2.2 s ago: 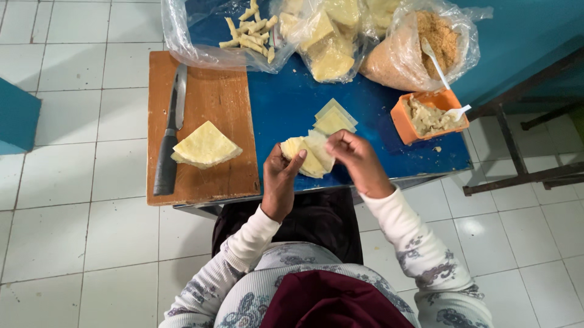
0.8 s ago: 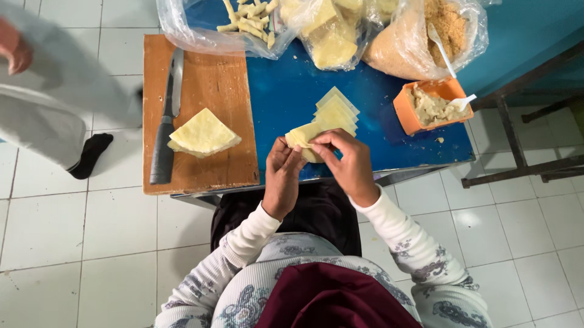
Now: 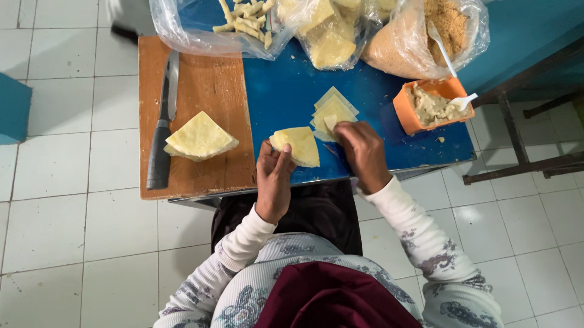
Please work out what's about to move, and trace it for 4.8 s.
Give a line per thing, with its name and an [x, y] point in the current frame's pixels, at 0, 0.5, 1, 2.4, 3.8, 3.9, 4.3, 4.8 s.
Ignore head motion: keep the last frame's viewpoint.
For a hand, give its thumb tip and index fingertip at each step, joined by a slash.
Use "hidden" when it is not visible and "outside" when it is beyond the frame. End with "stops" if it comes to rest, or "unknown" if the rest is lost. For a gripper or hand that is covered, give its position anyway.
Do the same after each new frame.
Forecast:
thin yellow pastry wrapper: hidden hidden hidden [314, 159] [330, 133] stops
left hand: [286, 146]/[288, 134] [289, 145]/[293, 139] [299, 147]/[303, 143] [308, 151]/[305, 148] [292, 151]/[295, 142] [293, 150]/[296, 141] [305, 151]/[302, 145] [290, 150]/[293, 141]
right hand: [343, 132]/[339, 130] [330, 149]/[327, 136] [311, 155]/[318, 142] [320, 151]/[318, 153] [337, 152]/[331, 145] [335, 153]/[329, 145] [309, 157]/[317, 147] [363, 121]/[363, 119]

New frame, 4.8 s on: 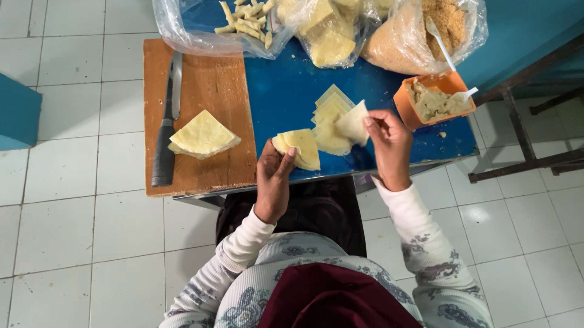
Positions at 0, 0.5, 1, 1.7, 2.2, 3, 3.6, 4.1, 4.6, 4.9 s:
small stack of yellow pastry wrappers: [300, 149] [296, 143] [303, 143] [290, 147] [300, 144] [302, 147] [284, 151] [212, 130] stops
thin yellow pastry wrapper: [354, 124] [332, 139] [332, 127] hidden hidden hidden hidden hidden hidden hidden
thin yellow pastry wrapper: hidden hidden hidden hidden hidden hidden [352, 120] [328, 156] [325, 159] [323, 164]
left hand: [293, 148]/[295, 139] [290, 146]/[289, 143] [309, 147]/[307, 142] [286, 147]/[283, 142] [283, 143]/[294, 140] [311, 149]/[304, 149] [266, 150]/[270, 143] [212, 130]/[196, 134] [203, 131]/[181, 125] [205, 131]/[183, 119]
right hand: [365, 119]/[365, 117] [331, 158]/[326, 151] [313, 158]/[322, 146] [336, 156]/[330, 150] [329, 161]/[325, 153] [320, 152]/[317, 153] [356, 130]/[354, 127] [333, 171]/[327, 163] [321, 180]/[322, 170] [338, 146]/[343, 142]

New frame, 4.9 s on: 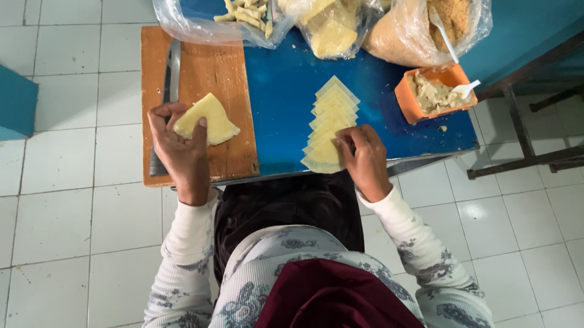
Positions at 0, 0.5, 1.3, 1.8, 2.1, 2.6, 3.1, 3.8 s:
left hand: [204, 122]/[181, 109] [203, 123]/[178, 106] [195, 120]/[191, 111] [283, 160]/[285, 153] [292, 167]/[297, 155] [316, 176]/[316, 150] [313, 175]/[318, 152] [328, 170]/[319, 157]
right hand: [337, 140]/[342, 135] [336, 136]/[340, 135] [419, 122]/[437, 96] [409, 115]/[418, 105] [408, 113]/[421, 104] [351, 154]/[327, 142] [368, 145]/[338, 130] [354, 144]/[330, 125]

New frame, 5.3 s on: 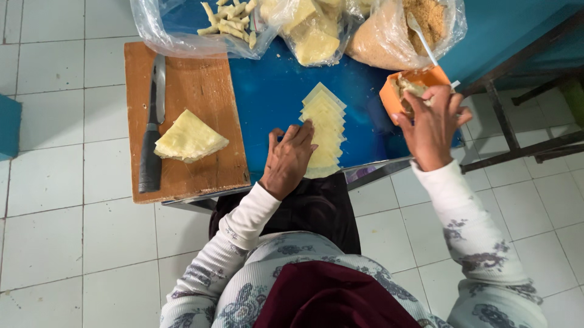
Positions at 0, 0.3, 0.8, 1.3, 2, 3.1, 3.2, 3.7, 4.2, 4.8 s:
left hand: [314, 148]/[312, 131] [314, 147]/[312, 129] [313, 148]/[312, 124] [312, 146]/[311, 128] [320, 137]/[313, 124] [323, 136]/[315, 123] [323, 137]/[315, 122] [323, 135]/[315, 122] [321, 127]/[313, 118] [315, 132]/[311, 113]
right hand: [398, 119]/[403, 100] [393, 111]/[401, 102] [353, 135]/[330, 119] [353, 133]/[331, 119] [351, 119]/[322, 104] [354, 107]/[314, 100] [353, 98]/[312, 91] [350, 103]/[314, 82] [356, 107]/[336, 92] [421, 56]/[431, 40]

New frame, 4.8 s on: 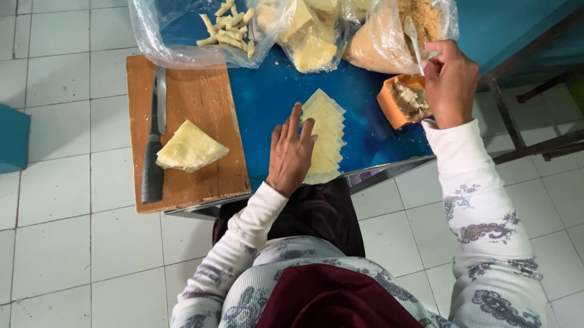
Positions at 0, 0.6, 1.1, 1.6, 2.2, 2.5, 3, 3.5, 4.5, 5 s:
long white plastic spoon: [416, 46] [424, 59] [434, 55] [431, 57] [350, 153] [336, 168] [331, 169] [434, 41] [422, 56] [422, 56]
left hand: [316, 137]/[311, 118] [306, 176]/[293, 165] [306, 175]/[297, 171] [304, 171]/[300, 171] [304, 175]/[299, 163] [304, 170]/[298, 156] [307, 169]/[300, 155] [312, 177]/[305, 159] [307, 179]/[310, 165] [311, 174]/[313, 168]
right hand: [419, 58]/[429, 42] [442, 73]/[440, 66] [449, 71]/[447, 62] [443, 69]/[442, 62] [374, 162]/[366, 156] [360, 173]/[353, 166] [358, 174]/[351, 168] [449, 44]/[448, 40] [331, 187]/[341, 175] [325, 172]/[329, 168]

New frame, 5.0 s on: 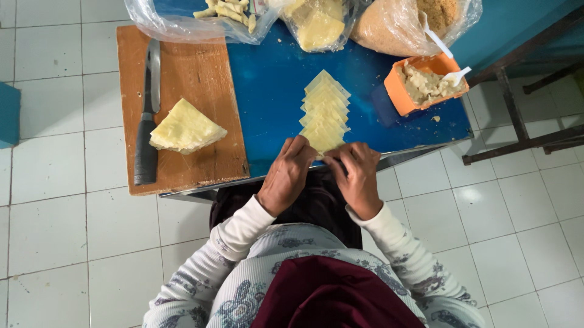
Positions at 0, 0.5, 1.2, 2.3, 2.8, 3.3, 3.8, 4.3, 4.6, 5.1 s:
thin yellow pastry wrapper: [321, 150] [319, 151] [321, 151] [314, 133] [319, 116] hidden hidden hidden hidden hidden
long white plastic spoon: [434, 37] [434, 37] [434, 37] [434, 37] [434, 37] [442, 29] [449, 23] [444, 34] [416, 72] [340, 149]
left hand: [311, 160]/[314, 155] [311, 153]/[314, 152] [313, 148]/[313, 146] [318, 176]/[315, 151] [324, 177]/[323, 149] [326, 178]/[331, 150] [311, 153]/[304, 137] [303, 148]/[297, 142] [300, 146]/[296, 145] [297, 146]/[294, 146]
right hand: [325, 159]/[330, 154] [325, 154]/[322, 151] [321, 159]/[324, 150] [337, 135]/[319, 114] [322, 117]/[326, 81] [433, 12]/outside [464, 32]/[465, 34] [456, 41]/[455, 36] [433, 88]/[431, 82] [359, 155]/[360, 152]

